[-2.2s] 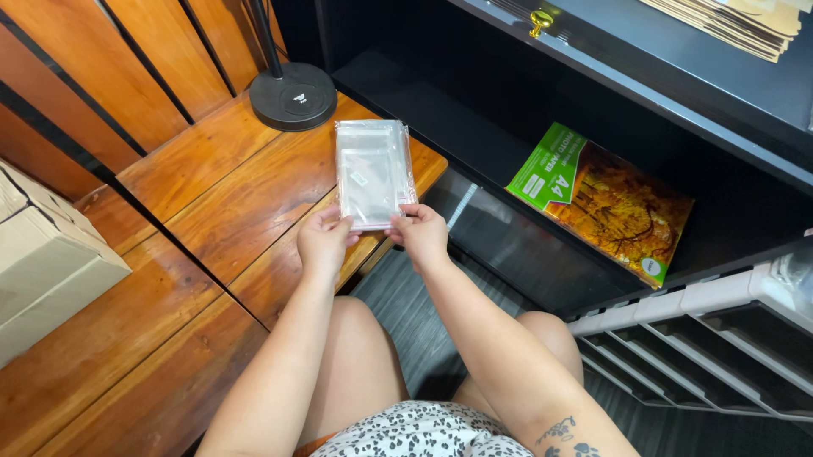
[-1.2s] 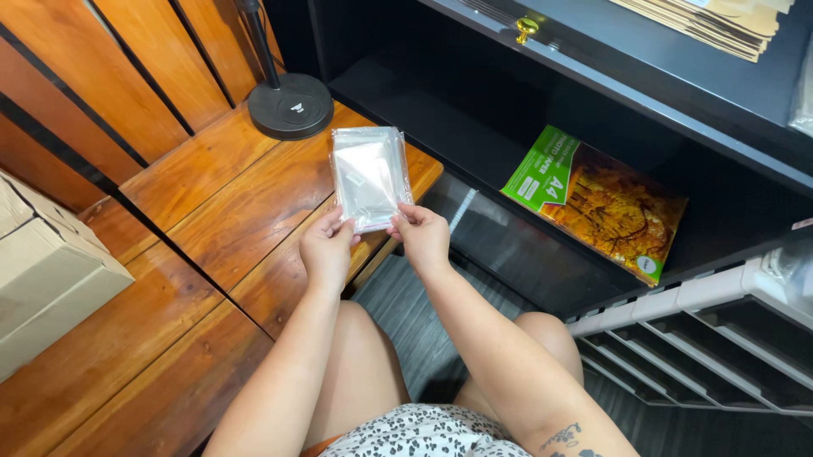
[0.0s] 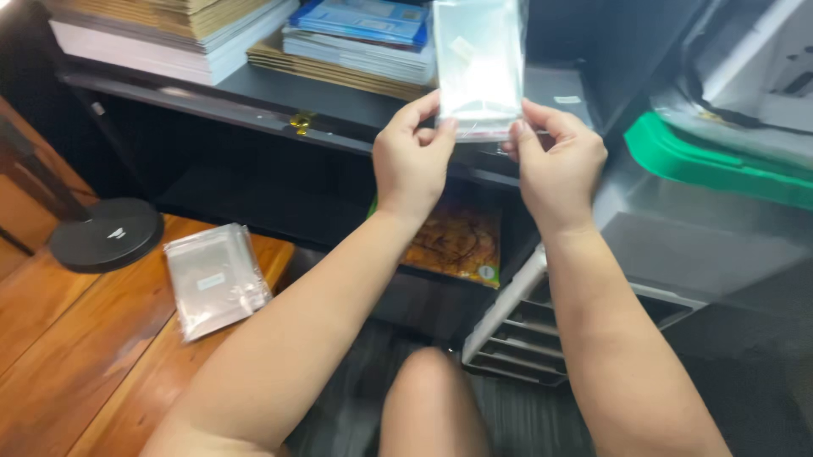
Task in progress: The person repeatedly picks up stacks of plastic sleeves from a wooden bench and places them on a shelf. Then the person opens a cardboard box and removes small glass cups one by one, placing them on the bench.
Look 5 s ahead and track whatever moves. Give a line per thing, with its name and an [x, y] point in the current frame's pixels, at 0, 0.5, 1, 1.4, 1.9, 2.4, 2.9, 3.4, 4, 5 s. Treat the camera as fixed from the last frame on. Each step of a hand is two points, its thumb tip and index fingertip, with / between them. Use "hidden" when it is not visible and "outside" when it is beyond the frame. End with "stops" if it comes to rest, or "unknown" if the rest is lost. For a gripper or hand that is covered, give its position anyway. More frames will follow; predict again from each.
pack of clear plastic sleeves with diagonal label: [480, 61] [560, 61] [551, 87] [550, 93] [555, 94] [553, 92] [555, 93] [549, 102] stops
left hand: [451, 123]/[437, 95] [533, 91]/[530, 72] [530, 95]/[522, 83] [532, 99]/[521, 92] [534, 113]/[527, 96] [529, 119]/[523, 102] [518, 138]/[517, 113] [325, 269]/[326, 259] [179, 343]/[173, 336] [179, 337]/[169, 331]
right hand: [519, 120]/[523, 101] [594, 105]/[591, 100] [595, 116]/[583, 117] [592, 124]/[586, 89] [556, 149]/[571, 109] [547, 163]/[566, 115] [547, 164]/[567, 110] [406, 214]/[401, 196] [279, 297]/[275, 293] [230, 321]/[244, 310]

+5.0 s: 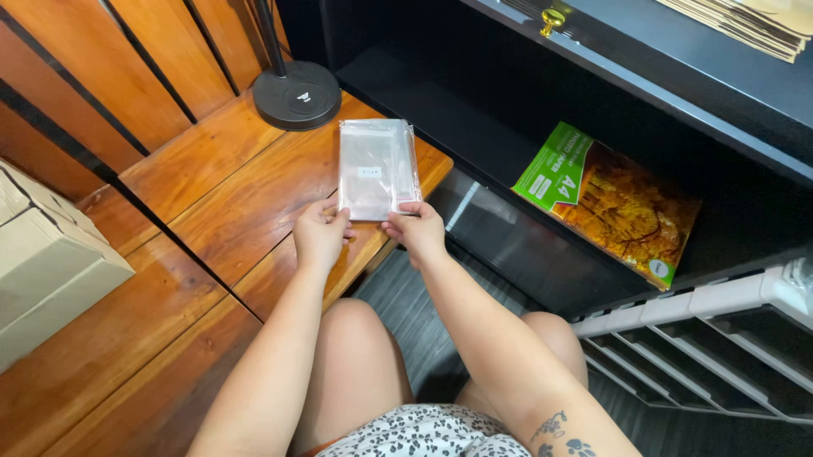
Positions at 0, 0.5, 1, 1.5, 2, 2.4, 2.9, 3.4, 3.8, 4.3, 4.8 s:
long pack of clear plastic sleeves with white label: [370, 173] [369, 172] [369, 173] [370, 177] [380, 164] [492, 63] outside outside outside outside outside
left hand: [348, 211]/[339, 202] [347, 212]/[337, 204] [346, 213]/[336, 205] [340, 212]/[333, 203] [364, 217]/[349, 201] [448, 157]/[431, 125] outside outside outside outside outside
right hand: [390, 212]/[401, 207] [389, 213]/[399, 207] [389, 214]/[400, 208] [388, 220]/[398, 211] [415, 215]/[421, 197] [535, 160]/[548, 129] outside outside outside outside outside

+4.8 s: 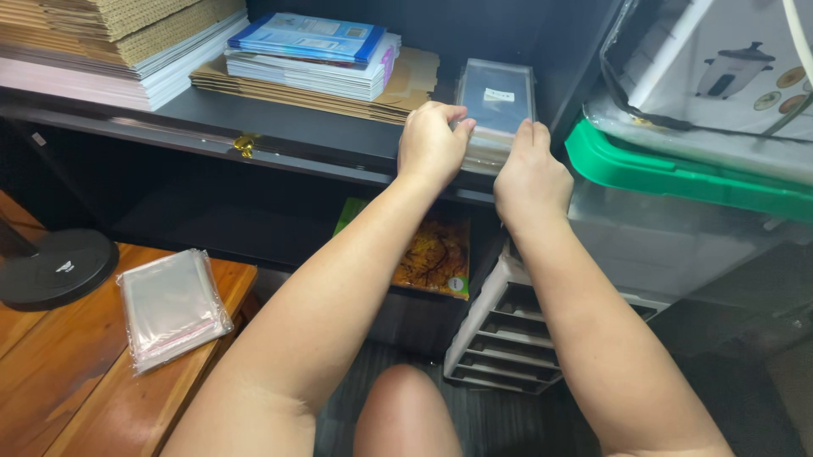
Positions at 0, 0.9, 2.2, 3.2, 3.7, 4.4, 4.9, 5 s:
pack of clear plastic sleeves with pink strip: [174, 307] [174, 307] [174, 307] [168, 312] [167, 317] [170, 323] [166, 333] [167, 333]
left hand: [469, 121]/[463, 111] [295, 270]/[300, 264] [144, 373]/[120, 352] [155, 377]/[143, 366] [145, 379]/[134, 367] [136, 378]/[116, 379] [141, 384]/[120, 377] [141, 385]/[122, 379]
right hand: [524, 165]/[529, 127] [394, 220]/[402, 186] [182, 350]/[185, 318] [191, 350]/[196, 338] [197, 353]/[197, 349] [196, 352]/[218, 338] [197, 355]/[208, 339] [198, 355]/[208, 339]

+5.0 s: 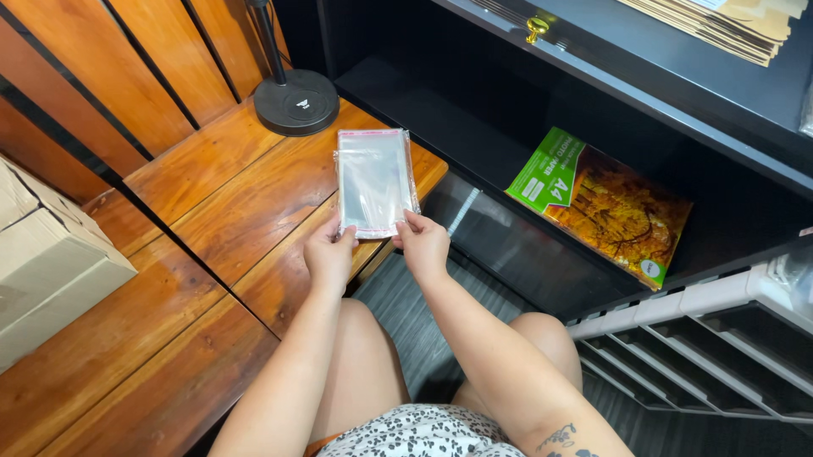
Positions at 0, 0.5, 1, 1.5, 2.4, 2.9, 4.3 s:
pack of clear plastic sleeves with pink strip: [372, 192] [372, 189] [371, 186] [406, 122] outside outside outside
left hand: [352, 227]/[337, 215] [350, 223]/[336, 209] [349, 225]/[335, 207] [389, 190]/[369, 159] outside outside outside
right hand: [400, 223]/[407, 212] [401, 222]/[411, 210] [402, 220]/[405, 212] [462, 181]/[466, 166] outside outside outside

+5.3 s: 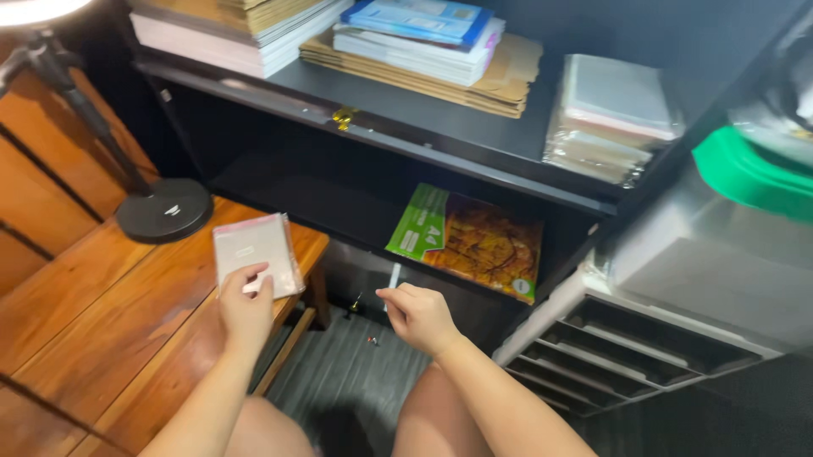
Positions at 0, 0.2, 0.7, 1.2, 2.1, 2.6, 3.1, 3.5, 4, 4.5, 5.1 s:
wide pack of clear sleeves with pink strip and label: [255, 254] [255, 254] [255, 254] [255, 254] [247, 264] [247, 264] [249, 266] [247, 267] [229, 266] [290, 161] [563, 48]
left hand: [269, 280]/[265, 267] [222, 301]/[218, 291] [218, 304]/[212, 301] [220, 303]/[209, 301] [214, 307]/[214, 307] [218, 304]/[209, 293] [216, 308]/[209, 291] [218, 308]/[210, 292] [207, 317]/[189, 292] [259, 233]/[240, 198] [499, 99]/[506, 68]
right hand: [388, 300]/[379, 297] [364, 304]/[354, 300] [311, 294]/[307, 285] [281, 291]/[293, 283] [275, 289]/[282, 288] [273, 288]/[292, 285] [278, 293]/[290, 282] [279, 294]/[288, 281] [274, 291]/[278, 273] [354, 215]/[362, 184] [602, 129]/[620, 93]

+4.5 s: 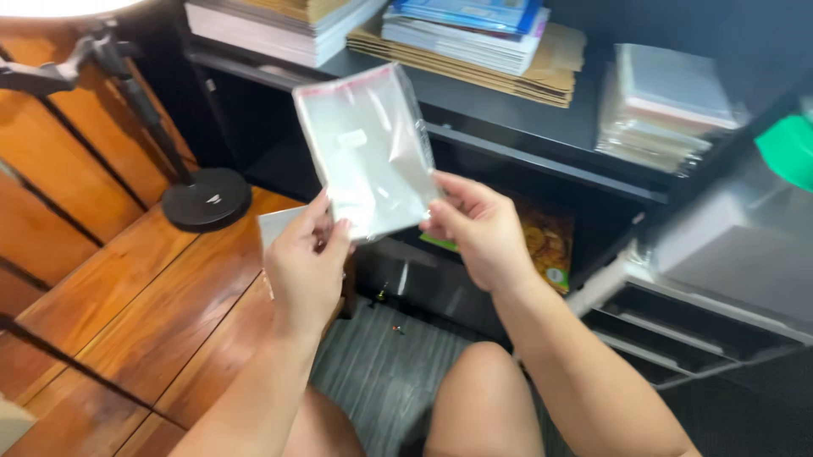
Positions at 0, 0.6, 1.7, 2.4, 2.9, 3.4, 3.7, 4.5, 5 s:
wide pack of clear sleeves with pink strip and label: [366, 152] [643, 41] [684, 76] [678, 79] [679, 81] [679, 81] [679, 81] hidden hidden
left hand: [344, 222]/[326, 188] [584, 91]/[588, 61] [637, 81]/[622, 72] [629, 79]/[622, 82] [604, 101]/[593, 82] [480, 194]/[477, 165] [345, 254]/[342, 240] [267, 303]/[264, 296] [264, 296]/[265, 287]
right hand: [429, 204]/[434, 175] [683, 119]/[700, 85] [715, 122]/[711, 125] [697, 158]/[667, 140] unknown

